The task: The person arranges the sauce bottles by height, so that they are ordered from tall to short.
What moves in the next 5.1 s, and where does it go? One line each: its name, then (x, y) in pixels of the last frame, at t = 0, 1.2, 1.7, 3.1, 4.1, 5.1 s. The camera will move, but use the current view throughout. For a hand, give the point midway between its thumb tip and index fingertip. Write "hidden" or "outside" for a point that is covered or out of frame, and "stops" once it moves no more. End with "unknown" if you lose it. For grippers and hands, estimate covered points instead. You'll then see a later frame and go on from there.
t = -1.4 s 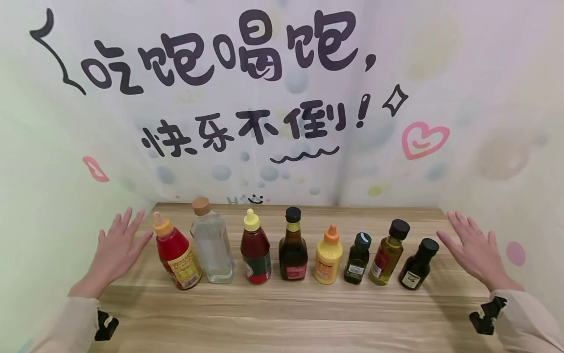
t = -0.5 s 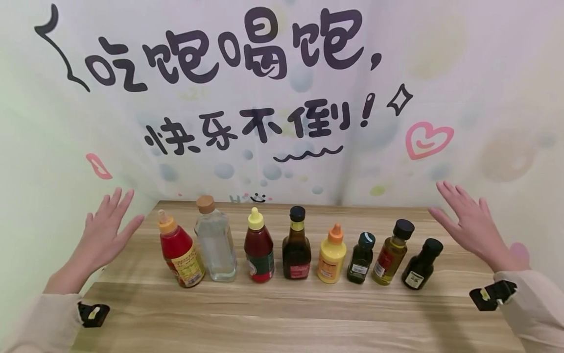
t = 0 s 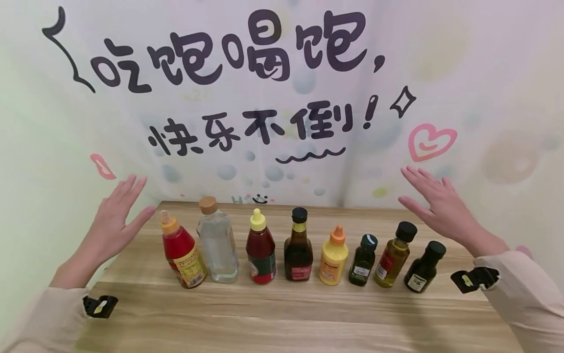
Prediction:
clear bottle with tan cap: (218, 244) (218, 244) (218, 244) (217, 244) (216, 244) (210, 216)
left hand: (150, 192) (182, 186) (181, 195) (183, 224) stops
right hand: (399, 186) (268, 176) (220, 188) (200, 208) (198, 209) (194, 178)

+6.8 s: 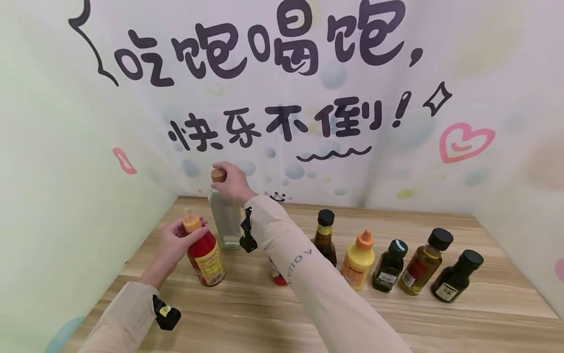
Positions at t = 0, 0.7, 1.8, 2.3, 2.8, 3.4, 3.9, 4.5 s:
brown glass bottle with black cap and red label: (325, 245) (325, 245) (325, 245) (325, 245) (325, 245) (325, 245) (328, 259) (330, 259)
right hand: (212, 175) (213, 169) (252, 156) (287, 168) (317, 192) (316, 216) (315, 221) (315, 222)

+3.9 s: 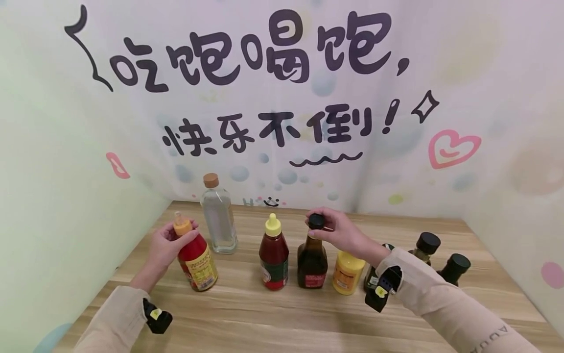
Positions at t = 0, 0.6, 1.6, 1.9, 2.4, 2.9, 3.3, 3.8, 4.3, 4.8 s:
red squeeze bottle with orange cap and yellow label: (196, 258) (196, 258) (202, 252) (218, 251) (236, 241) (255, 233) (256, 230) stops
left hand: (194, 226) (191, 228) (203, 219) (222, 215) (243, 207) (261, 204) (263, 200) (261, 198) (259, 197) (255, 196)

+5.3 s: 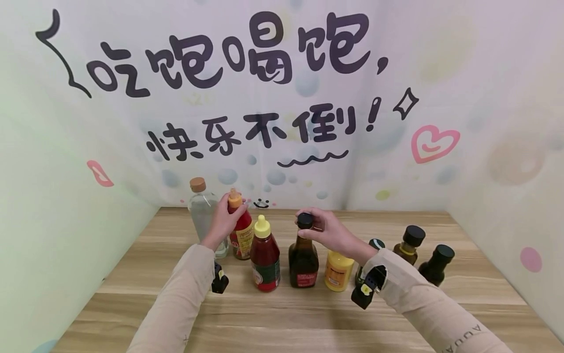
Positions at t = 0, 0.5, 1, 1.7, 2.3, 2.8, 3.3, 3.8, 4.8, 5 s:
left hand: (243, 198) (243, 199) (243, 200) (242, 198) (236, 185) (229, 174) (254, 199) (266, 220) (266, 229) (266, 230)

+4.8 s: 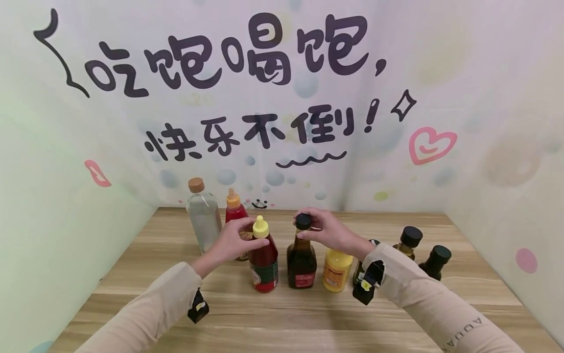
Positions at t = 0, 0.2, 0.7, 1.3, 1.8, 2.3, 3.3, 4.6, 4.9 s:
dark red squeeze bottle with yellow cap and green label: (264, 259) (263, 259) (263, 259) (263, 261) (262, 246) (265, 234) (269, 232) stops
left hand: (264, 229) (264, 230) (266, 230) (268, 235) (266, 219) (271, 207) stops

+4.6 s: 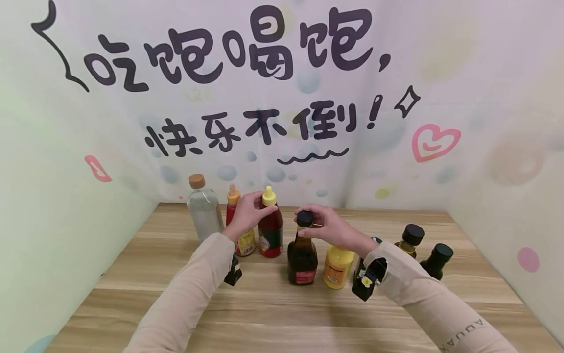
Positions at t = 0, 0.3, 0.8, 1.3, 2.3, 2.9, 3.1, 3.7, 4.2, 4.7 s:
brown glass bottle with black cap and red label: (302, 255) (302, 255) (302, 256) (303, 247) (303, 229) stops
right hand: (295, 224) (295, 223) (295, 224) (297, 215) (297, 196) (296, 198) (295, 198) (294, 198) (296, 196) (308, 196)

